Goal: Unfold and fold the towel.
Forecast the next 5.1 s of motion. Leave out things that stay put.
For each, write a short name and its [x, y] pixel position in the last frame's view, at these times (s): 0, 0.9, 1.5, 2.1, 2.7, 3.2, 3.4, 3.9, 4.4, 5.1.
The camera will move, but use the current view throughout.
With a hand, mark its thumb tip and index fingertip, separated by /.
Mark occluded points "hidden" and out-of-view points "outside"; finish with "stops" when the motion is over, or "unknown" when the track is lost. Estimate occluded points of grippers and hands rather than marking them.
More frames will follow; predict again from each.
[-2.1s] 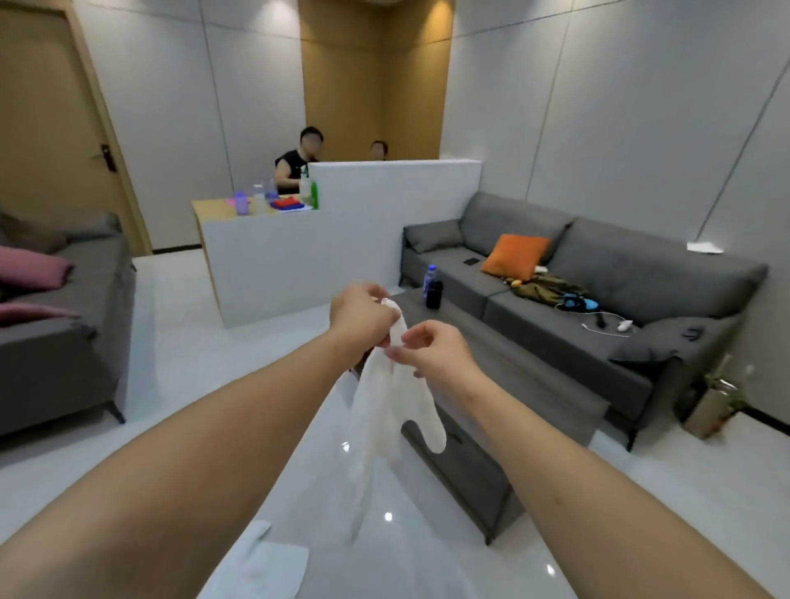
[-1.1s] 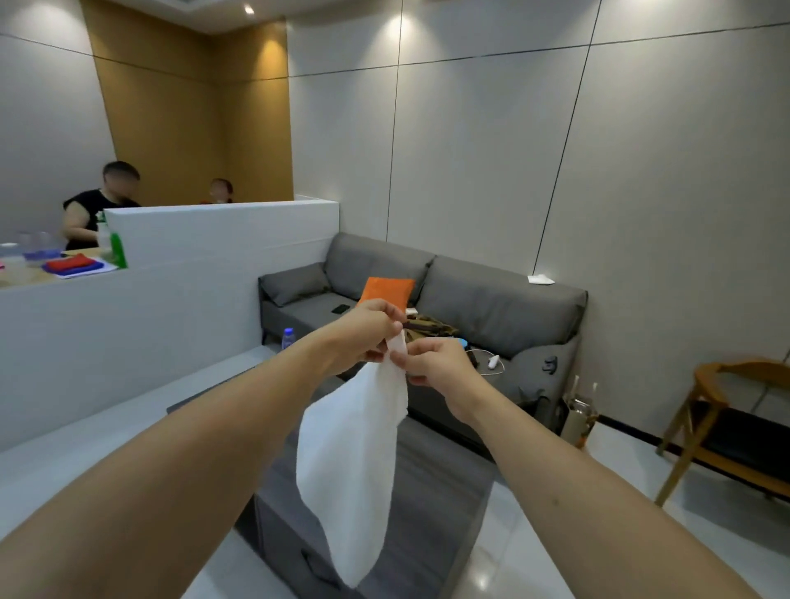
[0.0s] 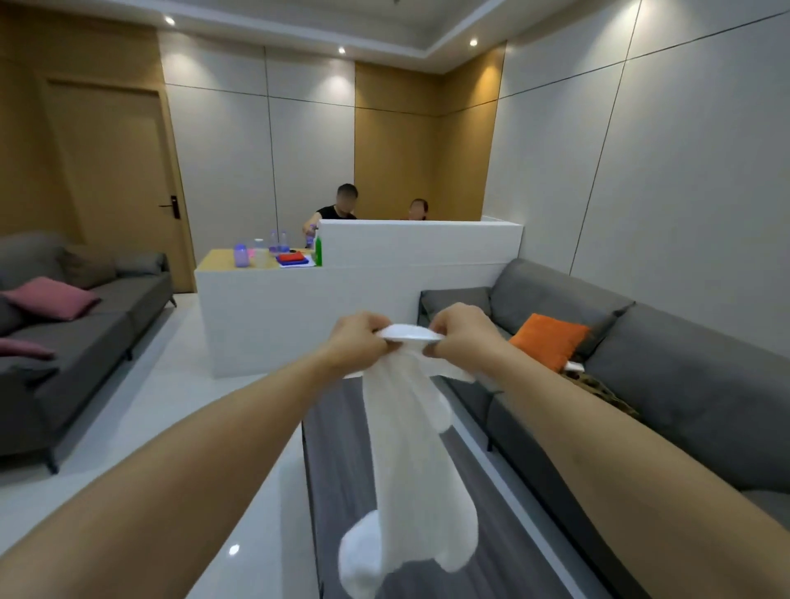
white towel: [413, 463] [369, 385] [350, 299] [390, 346] [432, 534] [443, 588] [432, 570] [423, 567] [419, 576] [424, 588]
left hand: [396, 340]/[400, 342] [368, 286]/[364, 289] [309, 214]/[308, 215] [344, 325]/[346, 326] [373, 541]/[373, 547] [373, 534]/[370, 542] [367, 504]/[365, 512] outside outside outside
right hand: [423, 349]/[431, 349] [379, 341]/[388, 339] [396, 230]/[398, 234] [452, 334]/[441, 335] [520, 524]/[514, 529] [506, 524]/[504, 530] [481, 490]/[478, 494] outside outside outside

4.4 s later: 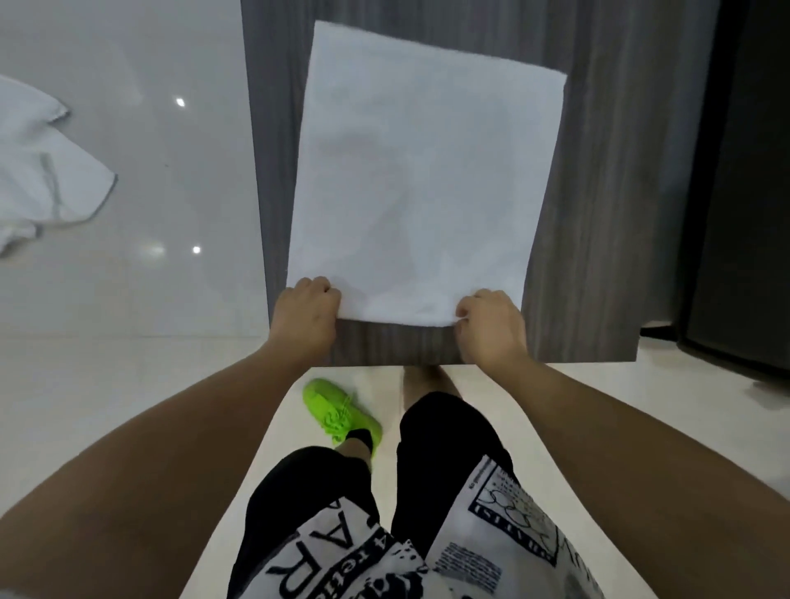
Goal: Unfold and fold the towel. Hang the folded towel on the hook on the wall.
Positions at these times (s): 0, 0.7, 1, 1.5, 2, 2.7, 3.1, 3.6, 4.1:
white towel: [420, 183] [417, 209] [401, 230] hidden hidden hidden hidden hidden outside
left hand: [317, 315]/[325, 306] [316, 315]/[322, 315] [251, 277]/[237, 269] unknown
right hand: [472, 317]/[462, 315] [475, 341]/[467, 339] [513, 322]/[506, 308] unknown

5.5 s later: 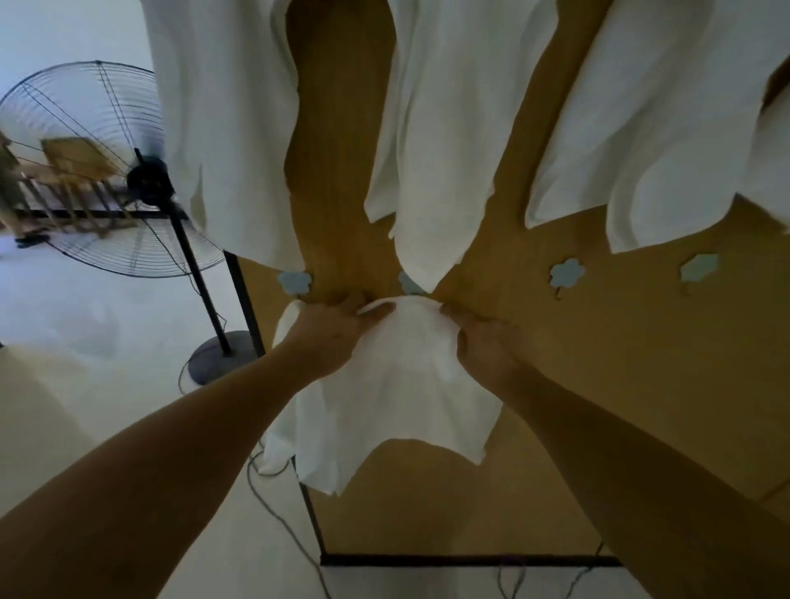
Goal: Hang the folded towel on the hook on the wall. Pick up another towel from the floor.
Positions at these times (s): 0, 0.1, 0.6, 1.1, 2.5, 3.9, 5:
white towel: [397, 383] [394, 385] [401, 413] [400, 417] hidden hidden hidden
left hand: [356, 328]/[389, 298] [356, 333]/[391, 306] [392, 352]/[394, 329] [400, 355]/[403, 347] unknown
right hand: [464, 331]/[445, 304] [449, 334]/[435, 310] [422, 342]/[412, 342] [420, 356]/[411, 354] unknown

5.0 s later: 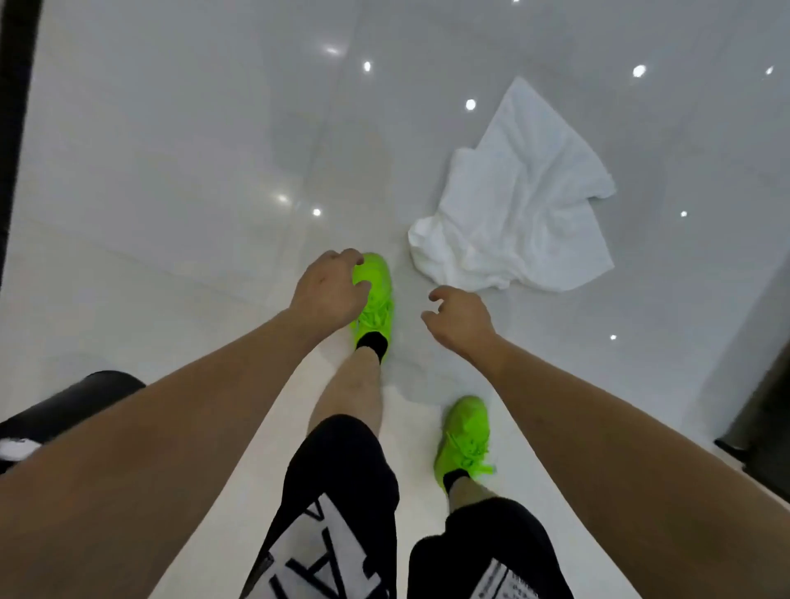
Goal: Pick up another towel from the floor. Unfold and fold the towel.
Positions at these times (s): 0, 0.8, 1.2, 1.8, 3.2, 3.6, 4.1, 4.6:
white towel: [472, 228] [480, 222] [524, 244] hidden hidden hidden hidden hidden
left hand: [365, 282]/[359, 258] [373, 253]/[372, 242] [543, 219]/[566, 154] unknown
right hand: [425, 315]/[431, 297] [432, 259]/[438, 242] [606, 238]/[615, 218] unknown

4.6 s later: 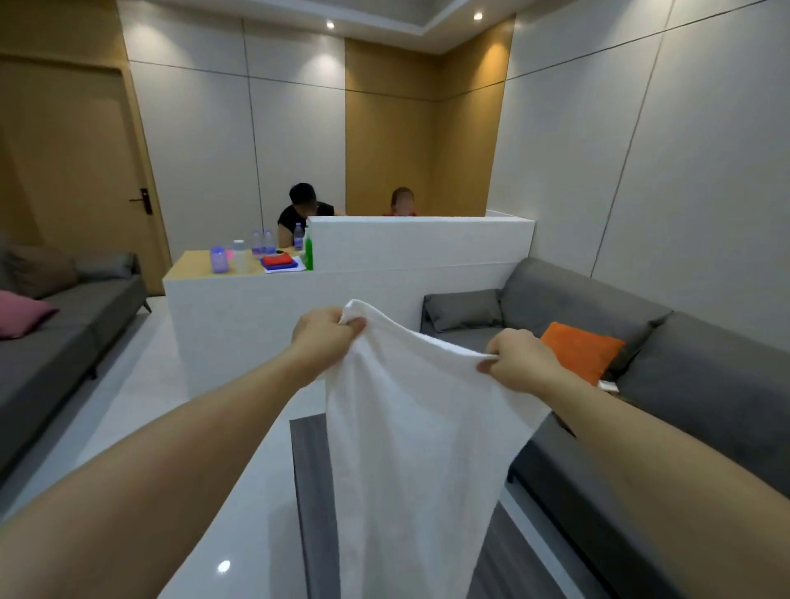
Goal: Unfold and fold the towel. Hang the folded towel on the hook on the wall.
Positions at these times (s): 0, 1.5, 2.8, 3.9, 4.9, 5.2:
white towel: [417, 445] [450, 560] outside outside hidden hidden
left hand: [361, 314]/[361, 324] outside outside outside unknown
right hand: [477, 364]/[495, 372] [564, 590]/[554, 598] outside outside unknown

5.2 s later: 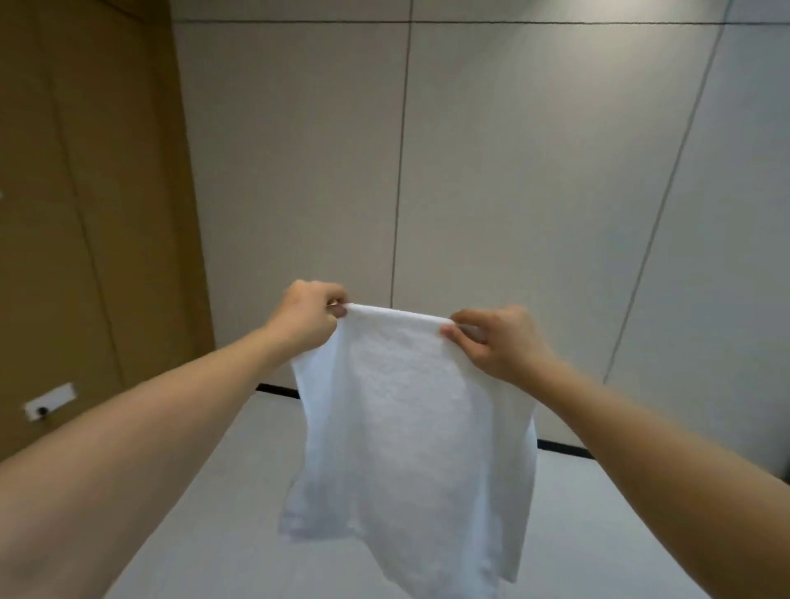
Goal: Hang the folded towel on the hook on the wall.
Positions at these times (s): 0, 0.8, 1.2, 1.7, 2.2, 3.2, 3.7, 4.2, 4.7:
white towel: [413, 445] [86, 310] outside outside outside outside outside outside hidden
left hand: [335, 307]/[345, 310] outside/[21, 262] outside outside outside outside outside outside [139, 298]/[153, 290]
right hand: [446, 328]/[452, 331] [117, 251]/[119, 257] [18, 236]/[28, 243] outside outside outside outside outside [154, 311]/[173, 300]

